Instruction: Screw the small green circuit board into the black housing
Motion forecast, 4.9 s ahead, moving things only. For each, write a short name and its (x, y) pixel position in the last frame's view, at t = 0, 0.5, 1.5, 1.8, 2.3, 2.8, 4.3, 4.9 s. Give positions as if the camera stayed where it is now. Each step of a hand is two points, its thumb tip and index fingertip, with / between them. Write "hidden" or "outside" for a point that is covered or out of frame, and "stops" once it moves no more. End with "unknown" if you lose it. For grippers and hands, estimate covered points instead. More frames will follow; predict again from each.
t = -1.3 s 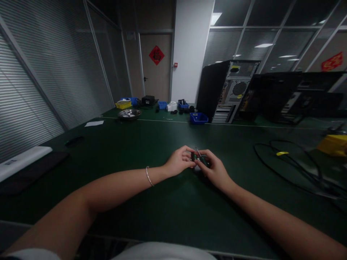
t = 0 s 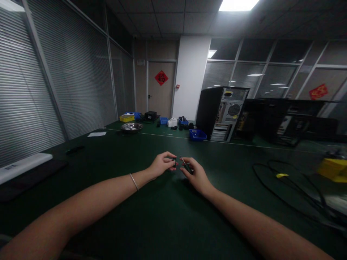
small screwdriver with dark green handle: (187, 167) (187, 165) (184, 165) (185, 165) (184, 171) stops
black housing with green circuit board: (175, 163) (173, 160) (170, 159) (171, 158) (171, 159) (174, 164) (167, 158) (173, 161)
left hand: (178, 163)/(176, 159) (175, 161)/(175, 155) (172, 157)/(173, 159) (173, 158)/(175, 159) (172, 161)/(174, 157) (174, 168)/(177, 161) (174, 164)/(170, 158) (173, 164)/(178, 159)

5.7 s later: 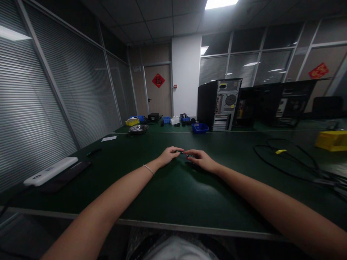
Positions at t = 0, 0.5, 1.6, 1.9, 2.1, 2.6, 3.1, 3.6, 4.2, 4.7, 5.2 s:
small screwdriver with dark green handle: (190, 158) (189, 158) (189, 159) (189, 159) (188, 158) (188, 158) (188, 156) (186, 159) (181, 158) stops
black housing with green circuit board: (181, 153) (180, 155) (181, 156) (181, 157) (180, 155) (179, 155) (180, 153) (178, 155) (173, 151) stops
left hand: (181, 154)/(184, 151) (181, 155)/(183, 153) (181, 156)/(183, 154) (180, 156)/(184, 154) (181, 156)/(184, 154) (180, 155)/(182, 152) (180, 153)/(182, 152) (178, 155)/(180, 153) (172, 150)/(174, 149) (174, 153)/(174, 154) (174, 152)/(177, 150)
right hand: (188, 159)/(183, 154) (189, 161)/(183, 156) (189, 162)/(183, 157) (189, 163)/(183, 156) (188, 161)/(183, 156) (186, 161)/(182, 157) (186, 159)/(183, 158) (184, 161)/(182, 159) (177, 159)/(177, 156) stops

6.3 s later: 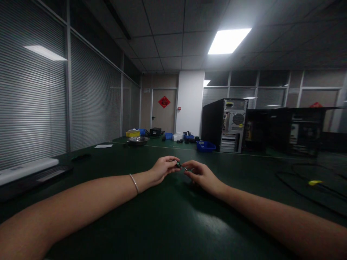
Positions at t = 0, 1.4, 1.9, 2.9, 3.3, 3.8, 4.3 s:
small screwdriver with dark green handle: (189, 170) (190, 170) (190, 170) (193, 170) (197, 174) stops
black housing with green circuit board: (178, 165) (179, 165) (180, 163) (184, 166) (185, 169) stops
left hand: (177, 163)/(179, 160) (178, 163)/(182, 160) (181, 164)/(183, 161) (185, 167)/(186, 164) (186, 169)/(187, 165) stops
right hand: (184, 172)/(182, 168) (185, 170)/(183, 164) (186, 171)/(183, 165) (190, 172)/(186, 167) (192, 175)/(187, 169) stops

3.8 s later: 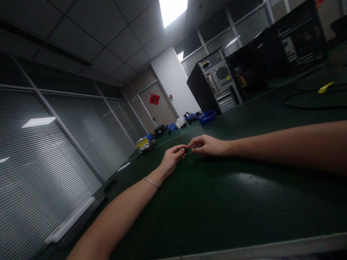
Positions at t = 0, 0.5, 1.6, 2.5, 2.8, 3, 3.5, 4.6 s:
small screwdriver with dark green handle: (196, 149) (196, 148) (197, 144) (198, 148) (196, 140) (196, 140) (196, 141) (193, 147)
black housing with green circuit board: (186, 150) (186, 150) (193, 158) (190, 155) (189, 152) stops
left hand: (186, 150)/(186, 146) (186, 151)/(186, 147) (193, 158)/(197, 154) (193, 162)/(193, 151) (193, 160)/(190, 148) (195, 159)/(190, 146) (195, 159)/(187, 148) (189, 151)/(187, 148)
right hand: (192, 153)/(187, 150) (192, 153)/(187, 150) (193, 148)/(189, 144) (198, 160)/(195, 152) (192, 150)/(190, 143) (191, 151)/(190, 143) (190, 152)/(189, 144) (192, 154)/(189, 148)

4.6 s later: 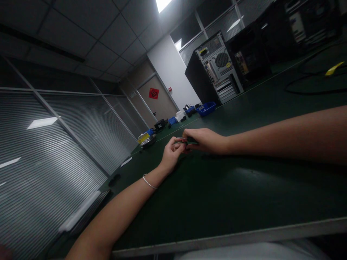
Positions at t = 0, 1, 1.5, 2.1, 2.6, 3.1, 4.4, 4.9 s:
small screwdriver with dark green handle: (190, 140) (193, 137) (195, 140) (195, 139) (195, 140) (195, 140) (186, 145) (186, 148)
black housing with green circuit board: (184, 145) (182, 143) (181, 145) (184, 145) (184, 144) (183, 144) (177, 149) (176, 149)
left hand: (186, 145)/(184, 141) (183, 145)/(184, 140) (181, 142)/(185, 140) (185, 145)/(186, 141) (184, 146)/(185, 141) (183, 146)/(185, 141) (178, 149)/(180, 144) (177, 147)/(179, 144)
right hand: (190, 148)/(186, 142) (190, 143)/(185, 138) (193, 145)/(187, 142) (194, 144)/(188, 143) (193, 145)/(187, 143) (193, 144)/(187, 143) (183, 148)/(183, 149) (182, 151)/(177, 150)

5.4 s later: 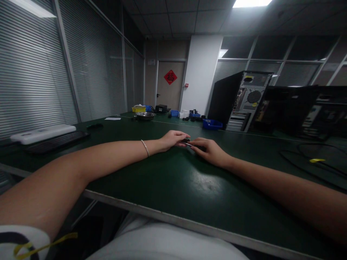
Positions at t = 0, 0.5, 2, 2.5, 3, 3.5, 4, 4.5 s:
small screwdriver with dark green handle: (197, 147) (198, 146) (199, 142) (203, 141) (202, 141) (201, 144) (201, 141) (204, 141)
black housing with green circuit board: (187, 141) (187, 139) (188, 139) (187, 146) (188, 149) (185, 147) (188, 141) (191, 141)
left hand: (189, 138)/(191, 138) (190, 146)/(193, 136) (191, 140)/(191, 137) (192, 144)/(192, 147) (192, 146)/(194, 149) (193, 155)/(189, 148) (190, 149)/(191, 139) (193, 151)/(194, 139)
right hand: (193, 149)/(185, 144) (194, 148)/(186, 144) (195, 145)/(190, 140) (197, 141)/(193, 140) (196, 141)/(193, 141) (195, 148)/(196, 145) (195, 149)/(195, 143) (195, 145)/(197, 137)

